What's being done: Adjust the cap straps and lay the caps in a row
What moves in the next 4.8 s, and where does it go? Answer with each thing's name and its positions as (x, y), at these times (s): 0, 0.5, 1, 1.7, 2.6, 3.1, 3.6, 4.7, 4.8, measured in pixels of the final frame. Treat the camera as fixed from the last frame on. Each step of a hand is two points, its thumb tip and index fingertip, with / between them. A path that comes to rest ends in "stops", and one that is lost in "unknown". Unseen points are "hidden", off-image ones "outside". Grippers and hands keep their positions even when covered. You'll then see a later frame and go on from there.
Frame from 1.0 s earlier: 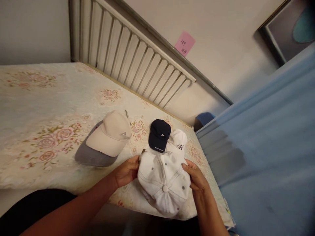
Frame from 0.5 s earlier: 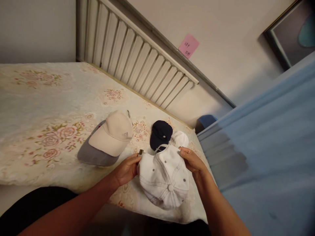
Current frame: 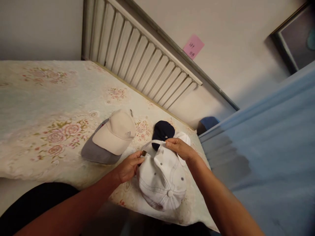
white cap with metal buckle: (162, 177) (160, 177) (160, 177) (159, 173) (154, 170) (154, 171) (152, 174) stops
left hand: (147, 159)/(149, 155) (145, 156)/(147, 154) (144, 155)/(146, 155) (144, 154)/(144, 155) (143, 152)/(146, 148) (142, 151)/(144, 149) (145, 154)/(149, 153) (146, 158)/(150, 156) (146, 157)/(149, 156)
right hand: (165, 144)/(165, 149) (163, 147)/(161, 144) (166, 140)/(167, 135) (165, 128)/(166, 130) (152, 145)/(148, 144) (155, 145)/(150, 140) (146, 153)/(142, 151) (146, 154)/(145, 153) (146, 154)/(145, 153)

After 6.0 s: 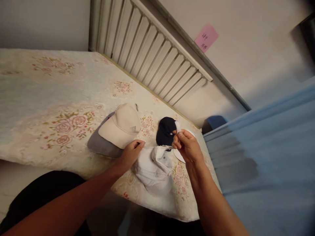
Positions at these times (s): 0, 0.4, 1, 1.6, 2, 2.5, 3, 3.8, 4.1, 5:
white cap with metal buckle: (154, 168) (160, 173) (188, 192) (210, 205) (217, 212) (218, 213) (219, 215) stops
left hand: (144, 143)/(145, 145) (148, 146)/(150, 143) (172, 153)/(170, 148) (214, 157)/(205, 141) (222, 168)/(210, 143) (217, 166)/(208, 144) (217, 168)/(207, 149) (221, 176)/(211, 162) (213, 174)/(211, 166) (219, 173)/(212, 168)
right hand: (178, 132)/(175, 133) (192, 135)/(188, 135) (244, 155)/(233, 154) (258, 169)/(244, 166) (237, 165)/(224, 165) (234, 176)/(223, 175) (230, 184)/(223, 190) (235, 186)/(227, 191) (232, 185)/(224, 187) (229, 184)/(221, 185)

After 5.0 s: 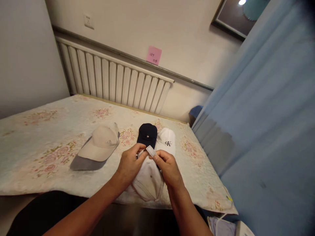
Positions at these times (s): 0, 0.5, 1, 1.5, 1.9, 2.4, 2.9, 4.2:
white cap with metal buckle: (147, 180) (146, 181) (147, 182) (149, 182) (148, 181) (142, 180) (131, 178) (130, 183)
left hand: (147, 151)/(148, 150) (147, 152)/(147, 152) (146, 155)/(147, 152) (146, 158)/(148, 154) (147, 157)/(147, 154) (141, 157)/(140, 154) (130, 147)/(131, 144) (132, 156)/(133, 151)
right hand: (153, 156)/(151, 159) (152, 156)/(150, 159) (153, 157)/(152, 159) (159, 151)/(157, 153) (155, 153)/(151, 155) (154, 152)/(152, 156) (175, 134)/(171, 139) (142, 157)/(142, 163)

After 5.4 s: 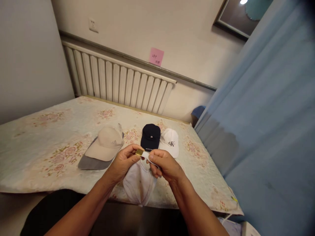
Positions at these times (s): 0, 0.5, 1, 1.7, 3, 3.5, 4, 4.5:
left hand: (141, 156)/(142, 152) (142, 158)/(143, 153) (144, 158)/(144, 155) (144, 159)/(144, 155) (137, 153)/(136, 150) (136, 153)/(136, 149) (132, 153)/(130, 152) (131, 159)/(126, 161)
right hand: (148, 155)/(149, 162) (146, 158)/(148, 163) (146, 156)/(147, 163) (146, 158)/(148, 162) (153, 165)/(150, 163) (154, 162)/(151, 163) stops

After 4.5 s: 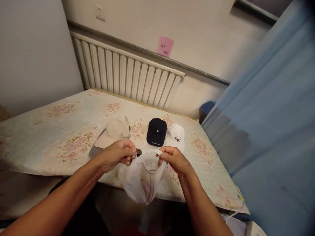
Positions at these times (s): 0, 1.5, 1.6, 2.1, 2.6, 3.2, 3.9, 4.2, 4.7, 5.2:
white cap with metal buckle: (142, 177) (144, 178) (144, 178) (146, 179) (146, 179) (145, 180) (146, 181) (147, 182) (148, 182) (145, 184)
left hand: (138, 152)/(134, 153) (138, 153)/(134, 155) (137, 155)/(133, 157) (138, 162)/(132, 162) (138, 161)/(132, 160) (145, 159)/(138, 161) (145, 162)/(140, 162) (144, 162)/(139, 164) (140, 165)/(142, 164) (144, 163)/(139, 163)
right hand: (160, 155)/(157, 156) (159, 155)/(158, 157) (159, 156)/(158, 157) (160, 156)/(159, 156) (160, 156)/(159, 156) (159, 157)/(158, 156) (159, 159)/(158, 157) (158, 159)/(157, 157) (157, 159)/(156, 157) (154, 160)/(153, 158)

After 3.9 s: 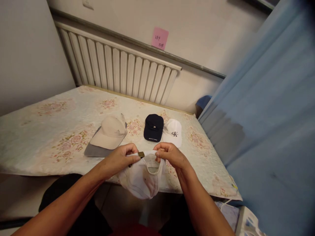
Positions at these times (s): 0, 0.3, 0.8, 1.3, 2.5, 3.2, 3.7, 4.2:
left hand: (141, 158)/(136, 158) (140, 158)/(135, 160) (136, 161)/(138, 160) (140, 159)/(135, 159) (145, 161)/(142, 159) (140, 166)/(133, 171) (143, 163)/(146, 164) (149, 164)/(145, 172)
right hand: (155, 154)/(154, 152) (154, 154)/(153, 152) (153, 154)/(152, 153) (150, 155)/(149, 154) (150, 158)/(148, 156) (153, 159)/(151, 156) stops

